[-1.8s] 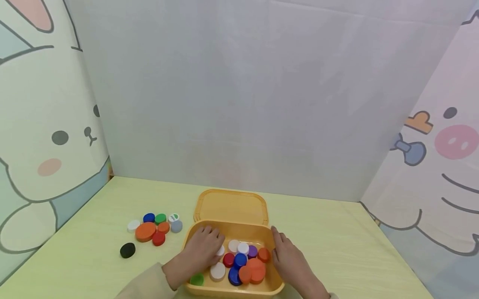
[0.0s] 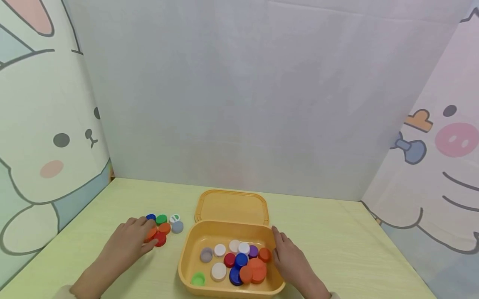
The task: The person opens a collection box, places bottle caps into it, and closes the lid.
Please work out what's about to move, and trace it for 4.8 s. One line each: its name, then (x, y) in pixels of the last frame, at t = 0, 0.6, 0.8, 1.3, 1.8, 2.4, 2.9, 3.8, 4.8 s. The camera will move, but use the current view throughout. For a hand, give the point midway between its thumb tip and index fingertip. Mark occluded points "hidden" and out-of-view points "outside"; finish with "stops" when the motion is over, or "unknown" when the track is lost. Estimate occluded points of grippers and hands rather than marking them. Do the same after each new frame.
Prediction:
black bottle cap: (129, 251) (129, 251) (129, 251) (129, 251) (132, 242) (160, 230) (191, 230) (217, 254) (217, 254)
left hand: (152, 240) (125, 253) (122, 257) (122, 259) (126, 251) (156, 239) (188, 237) (216, 260) (209, 249)

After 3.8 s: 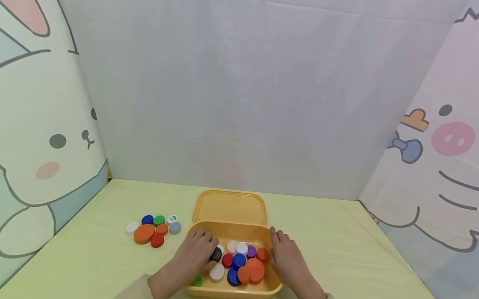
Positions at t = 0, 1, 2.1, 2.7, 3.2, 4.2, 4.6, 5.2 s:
red bottle cap: (157, 240) (157, 240) (157, 240) (157, 240) (158, 239) (160, 236) (165, 230) (189, 229)
left hand: (214, 261) (207, 250) (158, 242) (153, 245) (152, 244) (156, 241) (160, 236) (186, 235)

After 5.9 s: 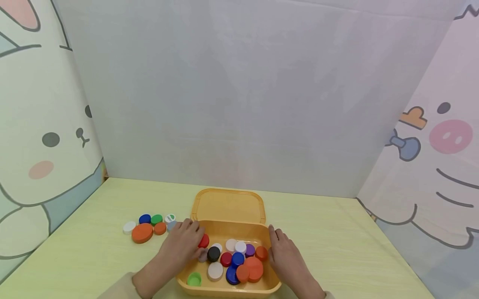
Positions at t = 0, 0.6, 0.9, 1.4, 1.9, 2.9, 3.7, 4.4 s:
left hand: (201, 246) (202, 251) (202, 251) (201, 250) (201, 247) (159, 230) (134, 240) (135, 241)

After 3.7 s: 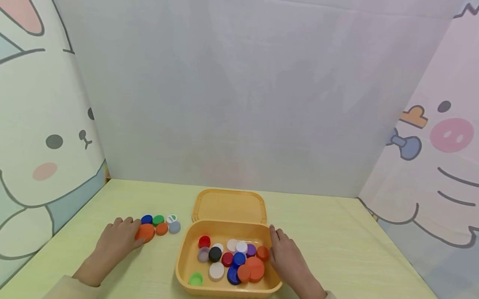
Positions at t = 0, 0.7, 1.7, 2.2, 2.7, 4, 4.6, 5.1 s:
large orange cap: (145, 233) (145, 232) (144, 231) (150, 224) (175, 219) (222, 240) (217, 245) (216, 244)
left hand: (136, 241) (137, 241) (139, 236) (145, 230) (170, 227) (220, 246) (217, 248) (211, 240)

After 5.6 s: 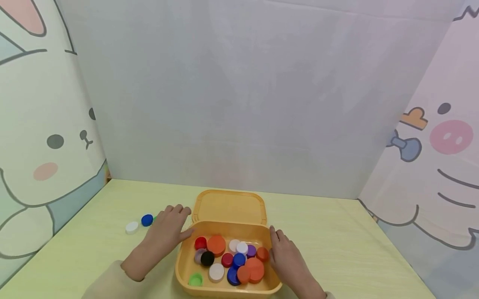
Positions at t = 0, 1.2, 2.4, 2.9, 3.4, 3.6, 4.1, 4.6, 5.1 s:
white bottle cap: (132, 227) (132, 227) (133, 225) (149, 219) (176, 222) (189, 229) (211, 248) (217, 256) (218, 258)
left hand: (189, 226) (129, 228) (126, 230) (143, 225) (171, 229) (184, 235) (209, 255) (216, 263) (216, 265)

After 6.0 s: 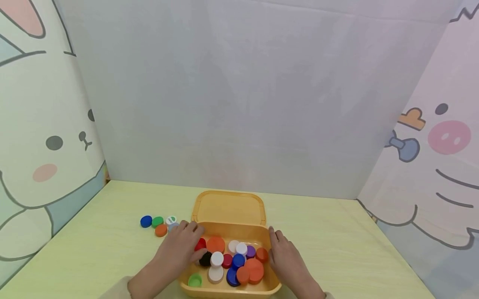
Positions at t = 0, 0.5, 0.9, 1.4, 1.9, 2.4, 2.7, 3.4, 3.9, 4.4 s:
small orange bottle cap: (161, 230) (161, 230) (161, 230) (161, 230) (162, 230) (163, 230) (160, 229) (174, 222) (199, 235) (208, 258)
left hand: (203, 248) (175, 231) (159, 234) (156, 237) (157, 237) (158, 237) (156, 236) (169, 230) (195, 243) (206, 266)

